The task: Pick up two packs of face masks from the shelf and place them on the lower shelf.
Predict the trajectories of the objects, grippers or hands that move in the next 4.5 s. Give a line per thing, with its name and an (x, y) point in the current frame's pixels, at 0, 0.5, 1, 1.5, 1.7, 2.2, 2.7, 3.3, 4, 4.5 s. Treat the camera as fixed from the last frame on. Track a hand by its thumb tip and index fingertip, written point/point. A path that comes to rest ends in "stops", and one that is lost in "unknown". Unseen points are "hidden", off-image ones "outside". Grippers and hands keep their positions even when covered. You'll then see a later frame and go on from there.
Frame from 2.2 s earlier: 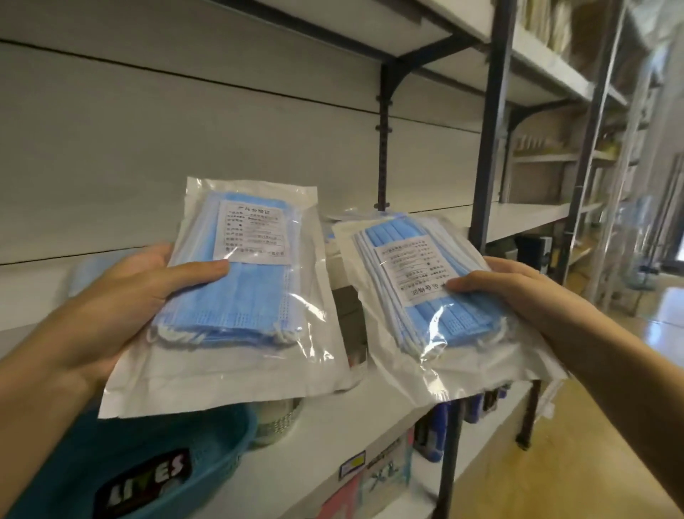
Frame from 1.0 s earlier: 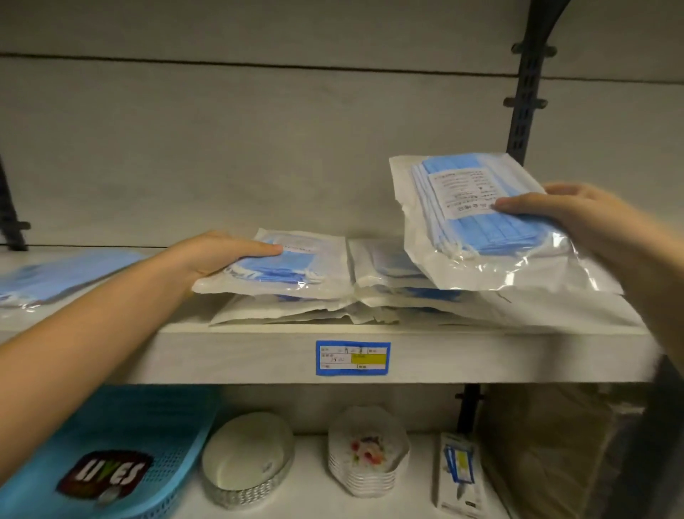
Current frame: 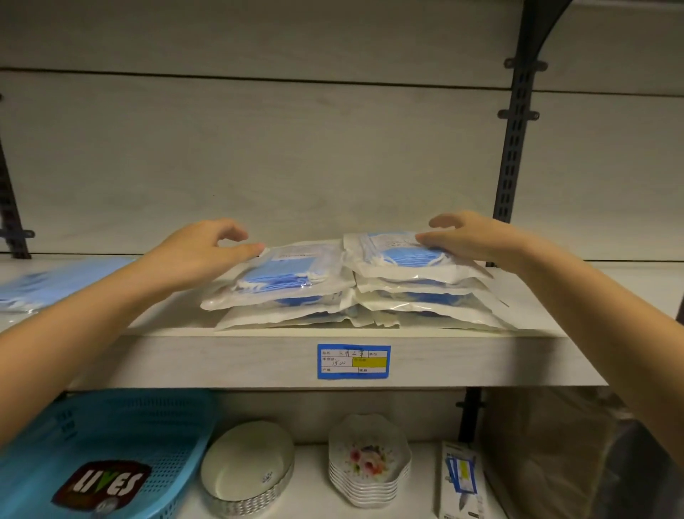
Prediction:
white-edged face mask pack: (411, 257) (373, 261) stops
left hand: (265, 240)/(254, 230) (128, 246)/(114, 238) outside unknown
right hand: (416, 234)/(426, 232) (295, 228)/(285, 207) outside outside outside outside outside outside outside outside

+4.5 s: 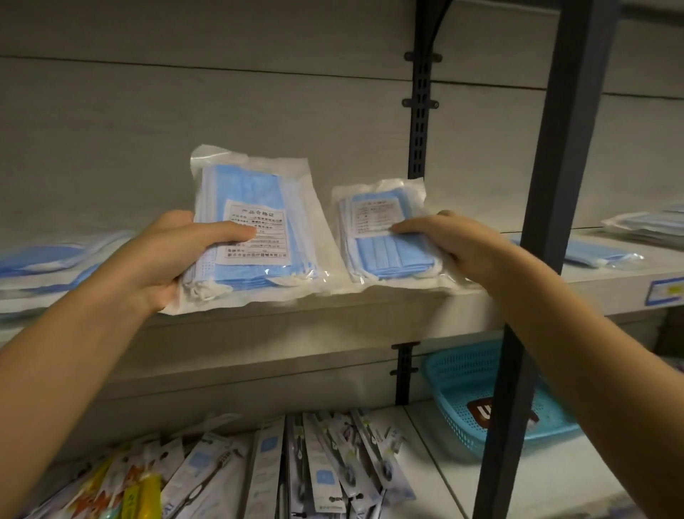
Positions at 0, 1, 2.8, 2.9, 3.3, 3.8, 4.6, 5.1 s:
white-edged face mask pack: (254, 233) outside hidden hidden hidden hidden outside outside
white-edged face mask pack: (387, 235) outside hidden hidden hidden hidden outside outside
right hand: (391, 231)/(404, 235) outside unknown

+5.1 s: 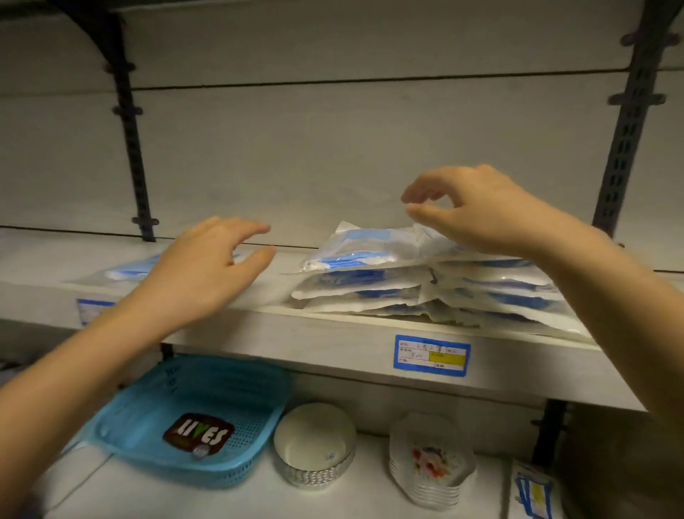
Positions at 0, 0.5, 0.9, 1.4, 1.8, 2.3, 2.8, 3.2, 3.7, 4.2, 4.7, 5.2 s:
left hand: (284, 244)/(276, 214) (41, 336)/(28, 284) outside outside outside outside outside outside outside outside outside outside
right hand: (403, 201)/(394, 195) (159, 303)/(149, 276) outside outside outside outside outside outside outside outside outside outside

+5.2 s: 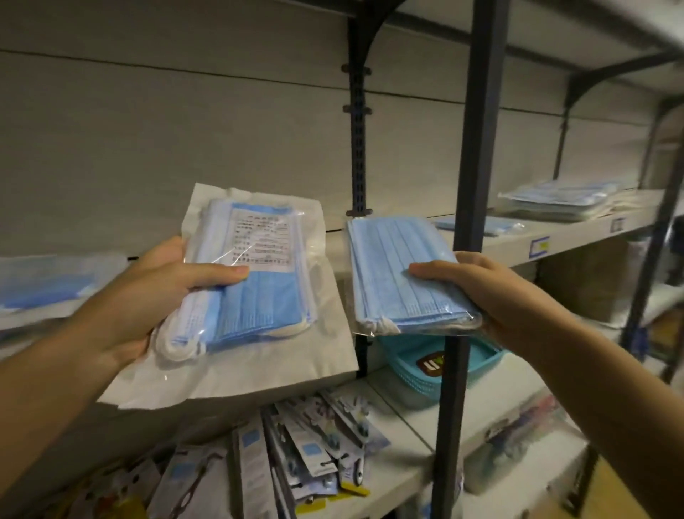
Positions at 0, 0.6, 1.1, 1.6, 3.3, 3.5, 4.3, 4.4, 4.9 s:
white-edged face mask pack: (244, 294) (571, 313) (572, 276) (495, 249) hidden (574, 184) (559, 191) (566, 190) (569, 189)
clear face mask pack: (408, 273) outside (668, 252) (567, 210) hidden hidden (502, 213) stops
left hand: (260, 269)/(252, 246) (595, 305)/(540, 257) (578, 262)/(553, 240) (496, 233)/(471, 219) unknown
right hand: (407, 273)/(422, 271) outside (680, 248)/(669, 253) (577, 201)/(568, 210) (649, 197)/(628, 202) (681, 189)/(654, 194) (677, 188)/(654, 192) (673, 189)/(651, 194) (669, 195)/(645, 199)

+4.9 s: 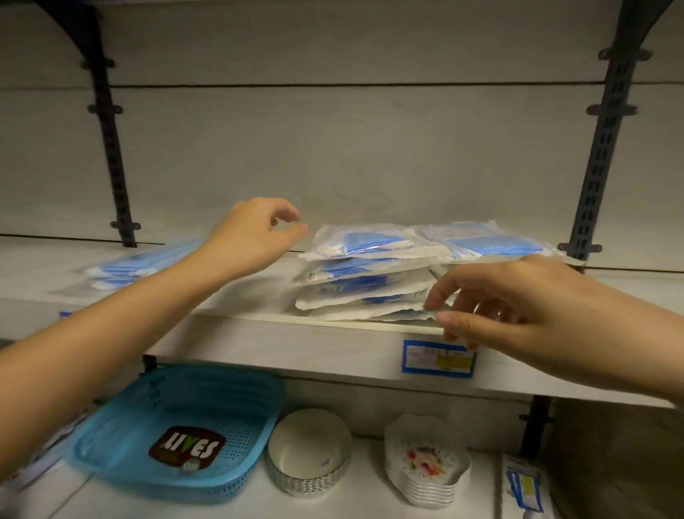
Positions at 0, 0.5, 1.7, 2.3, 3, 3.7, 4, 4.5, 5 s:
left hand: (307, 223)/(302, 218) outside outside outside outside outside outside outside outside
right hand: (443, 318)/(416, 311) (125, 384)/(117, 364) outside outside outside outside outside outside outside

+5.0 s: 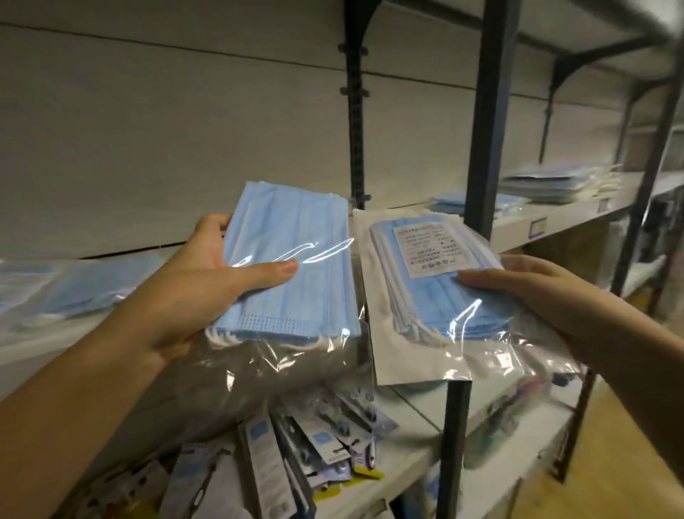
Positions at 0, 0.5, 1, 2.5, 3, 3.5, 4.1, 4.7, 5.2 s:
white-edged face mask pack: (447, 294) outside (676, 228) (562, 194) (600, 167) (605, 144) (565, 163) (552, 167) (552, 167)
clear face mask pack: (286, 273) (552, 261) (578, 216) (467, 194) (528, 184) stops
left hand: (298, 260)/(264, 221) (576, 251)/(510, 214) (606, 200)/(538, 187) (467, 185)/(452, 189) (566, 173)/(517, 173) (592, 167)/(545, 170) (585, 173)/(546, 173) (589, 175)/(549, 175) (608, 204)/(576, 206)
right hand: (461, 282)/(453, 279) outside outside/(676, 225) (592, 181)/(560, 185) (630, 155)/(608, 159) (622, 134)/(615, 141) (584, 150)/(576, 157) (608, 145)/(592, 141) (614, 182)/(600, 176)

